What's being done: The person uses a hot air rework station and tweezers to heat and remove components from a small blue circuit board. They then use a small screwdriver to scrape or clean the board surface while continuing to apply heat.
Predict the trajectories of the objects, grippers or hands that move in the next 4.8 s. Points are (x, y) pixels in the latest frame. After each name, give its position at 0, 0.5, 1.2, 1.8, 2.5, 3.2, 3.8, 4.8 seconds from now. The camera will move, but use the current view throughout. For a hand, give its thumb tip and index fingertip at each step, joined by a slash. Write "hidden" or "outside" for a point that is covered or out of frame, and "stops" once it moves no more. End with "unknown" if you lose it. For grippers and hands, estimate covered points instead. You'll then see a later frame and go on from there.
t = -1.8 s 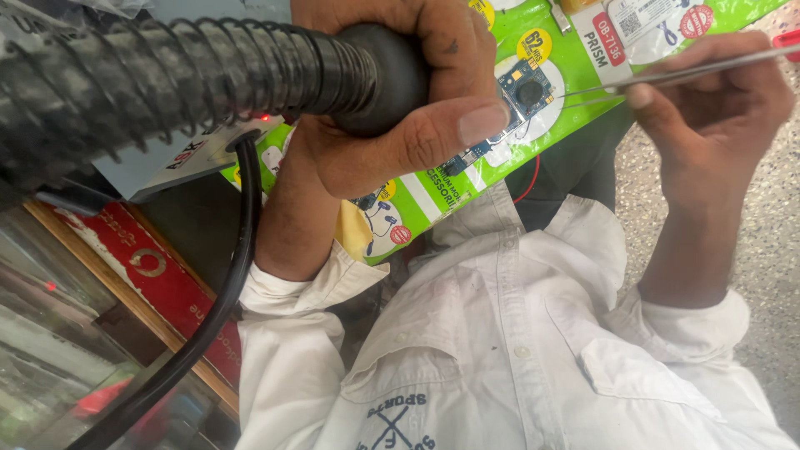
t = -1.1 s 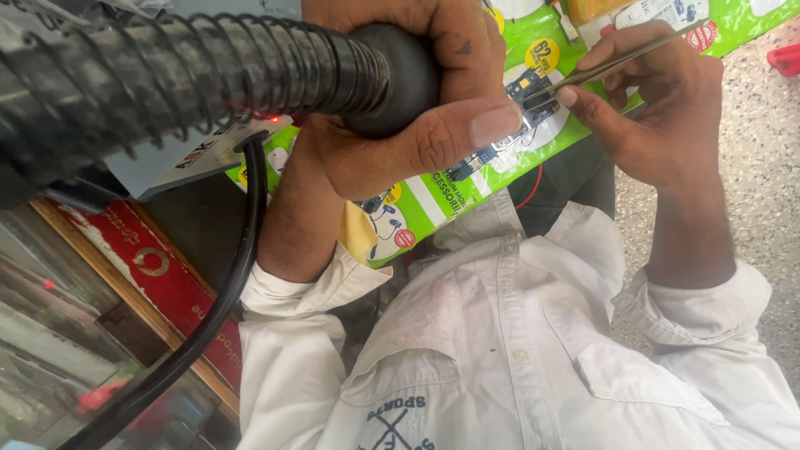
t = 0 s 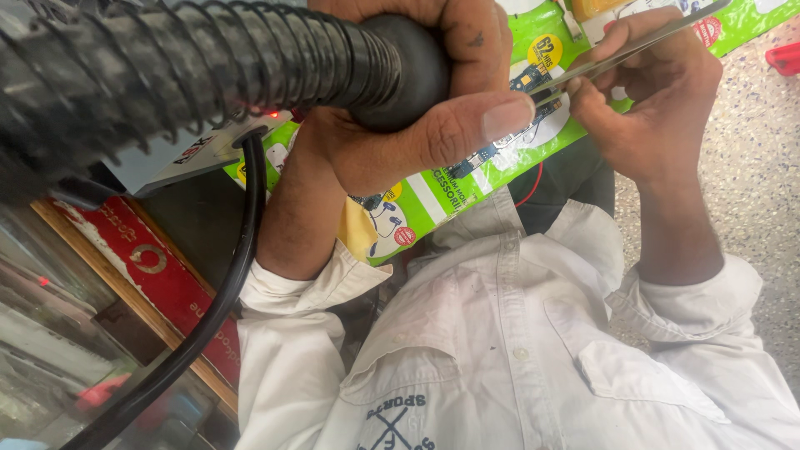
metal tweezers: (625, 53) (620, 57) (620, 52) (621, 51) (623, 55) (614, 61) (611, 66) (607, 73)
left hand: (497, 111)/(452, 117) (493, 108)/(447, 119) (502, 110)/(454, 117) (498, 110)/(456, 119) (498, 110)/(458, 128) (501, 113)/(476, 113) (484, 120)/(472, 121) (493, 120)/(471, 125)
right hand: (575, 78)/(611, 45) (562, 81)/(596, 49) (563, 78)/(590, 53) (561, 80)/(591, 58) (557, 83)/(587, 66) (556, 94)/(576, 84) (551, 96)/(570, 87) (551, 101)/(569, 90)

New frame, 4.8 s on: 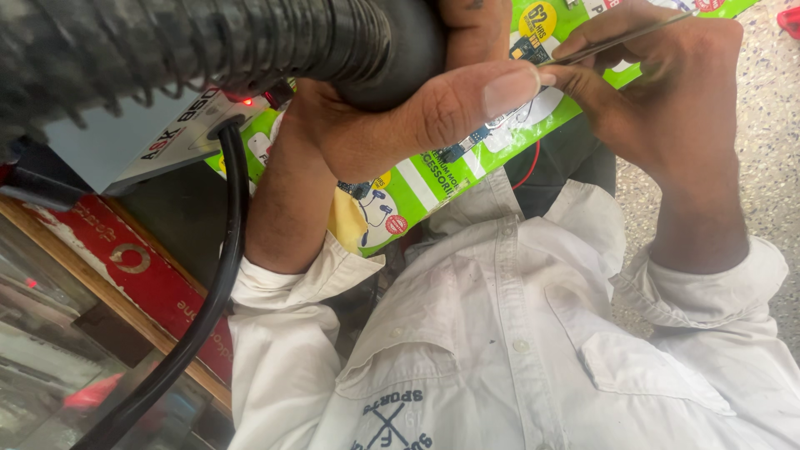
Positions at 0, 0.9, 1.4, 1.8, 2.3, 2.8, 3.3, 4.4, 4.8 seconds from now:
black hot air gun handle: (394, 50) (393, 50) (390, 53) (387, 49) (404, 67) (404, 65) (418, 67) (368, 64) (366, 65)
metal tweezers: (615, 41) (644, 33) (624, 117) (655, 112) outside hidden hidden hidden hidden
orange and black flat-blade screwdriver: hidden hidden hidden hidden outside outside outside (587, 138) (557, 138)
left hand: (493, 92)/(468, 98) (500, 84)/(472, 85) (488, 88)/(472, 100) (499, 81)/(460, 95) (494, 89)/(435, 79) (498, 85)/(436, 73) (514, 93)/(460, 88) (462, 70)/(427, 79) (464, 77)/(439, 82)
right hand: (553, 74)/(573, 61) (579, 57)/(604, 37) (575, 109)/(613, 98) (626, 106)/(654, 108) outside outside outside (583, 145)/(598, 140) (552, 139)/(565, 138)

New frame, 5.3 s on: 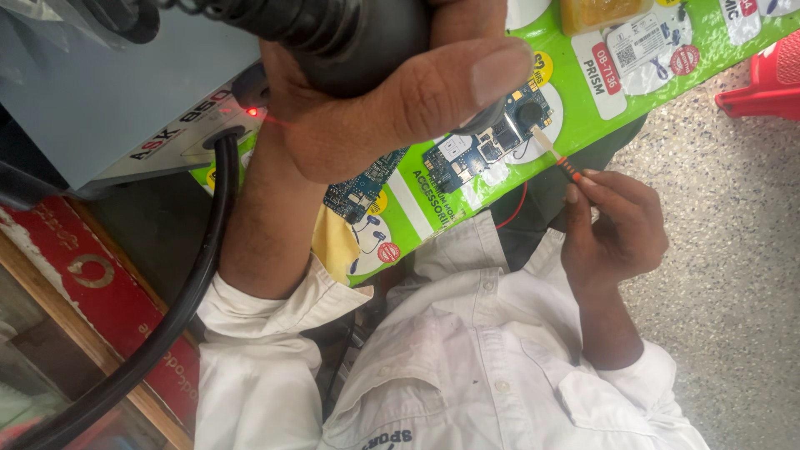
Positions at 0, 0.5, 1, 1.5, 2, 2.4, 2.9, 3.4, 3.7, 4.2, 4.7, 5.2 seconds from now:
black hot air gun handle: (365, 44) (398, 55) (427, 56) (420, 63) (413, 66) (414, 65) (413, 63) (411, 64) (413, 65) (416, 63) (421, 62) (423, 61)
orange and black flat-blade screwdriver: (575, 176) (618, 197) (626, 201) (592, 204) (569, 190) (560, 190) (563, 183) (602, 187) (593, 194) (578, 187) (559, 176) (565, 168)
left hand: (500, 81)/(493, 72) (515, 92)/(511, 89) (521, 96)/(495, 113) (520, 104)/(499, 110) (522, 108)/(516, 100) (507, 116)/(548, 100) (510, 120)/(554, 95) (514, 110)/(552, 86) (508, 106)/(546, 81) (504, 104)/(547, 80) (484, 99)/(547, 77) (517, 97)/(556, 76)
right hand: (571, 181)/(590, 180) (618, 204)/(652, 207) (628, 216)/(661, 226) (596, 219)/(613, 225) (574, 204)/(591, 211) (565, 203)/(584, 206) (563, 198)/(595, 200) (622, 211)/(647, 202) (608, 219)/(631, 216) (588, 199)/(674, 206) (574, 191)/(667, 191) (580, 184)/(664, 187)

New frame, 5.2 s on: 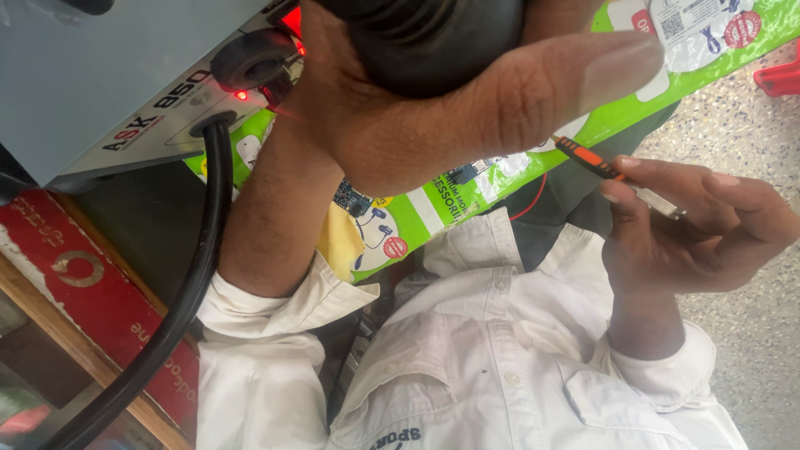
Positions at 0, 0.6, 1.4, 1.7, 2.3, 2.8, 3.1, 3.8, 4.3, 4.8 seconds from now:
black hot air gun handle: (440, 42) (417, 26) outside outside outside outside outside outside outside outside
orange and black flat-blade screwdriver: (598, 164) (585, 161) (582, 166) (596, 163) (586, 154) (577, 153) (582, 156) (585, 157) (587, 171) (591, 150)
left hand: (554, 86)/(603, 59) (568, 65)/(544, 74) outside/(436, 6) outside outside outside outside outside/(495, 0) outside/(476, 4) outside
right hand: (612, 180)/(715, 186) (602, 178)/(684, 168) (586, 182)/(611, 174) (607, 173)/(629, 172) (596, 168)/(619, 162) (578, 174)/(603, 157) (580, 170)/(603, 151) (572, 165)/(599, 142) (574, 163)/(592, 146) (581, 148)/(595, 124)

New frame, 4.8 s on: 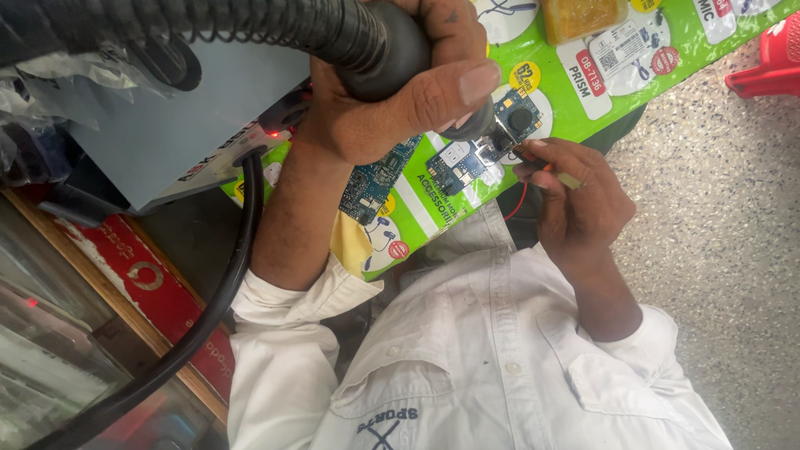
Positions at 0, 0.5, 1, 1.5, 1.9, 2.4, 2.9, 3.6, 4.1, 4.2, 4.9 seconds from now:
orange and black flat-blade screwdriver: (540, 164) (539, 169) (552, 177) (552, 180) (547, 178) (550, 179) (548, 189) (542, 189) (546, 191) stops
right hand: (532, 163)/(541, 145) (531, 167)/(540, 146) (540, 168)/(551, 160) (541, 166)/(550, 161) (538, 167)/(542, 158) (537, 167)/(546, 159) (539, 175)/(548, 172) stops

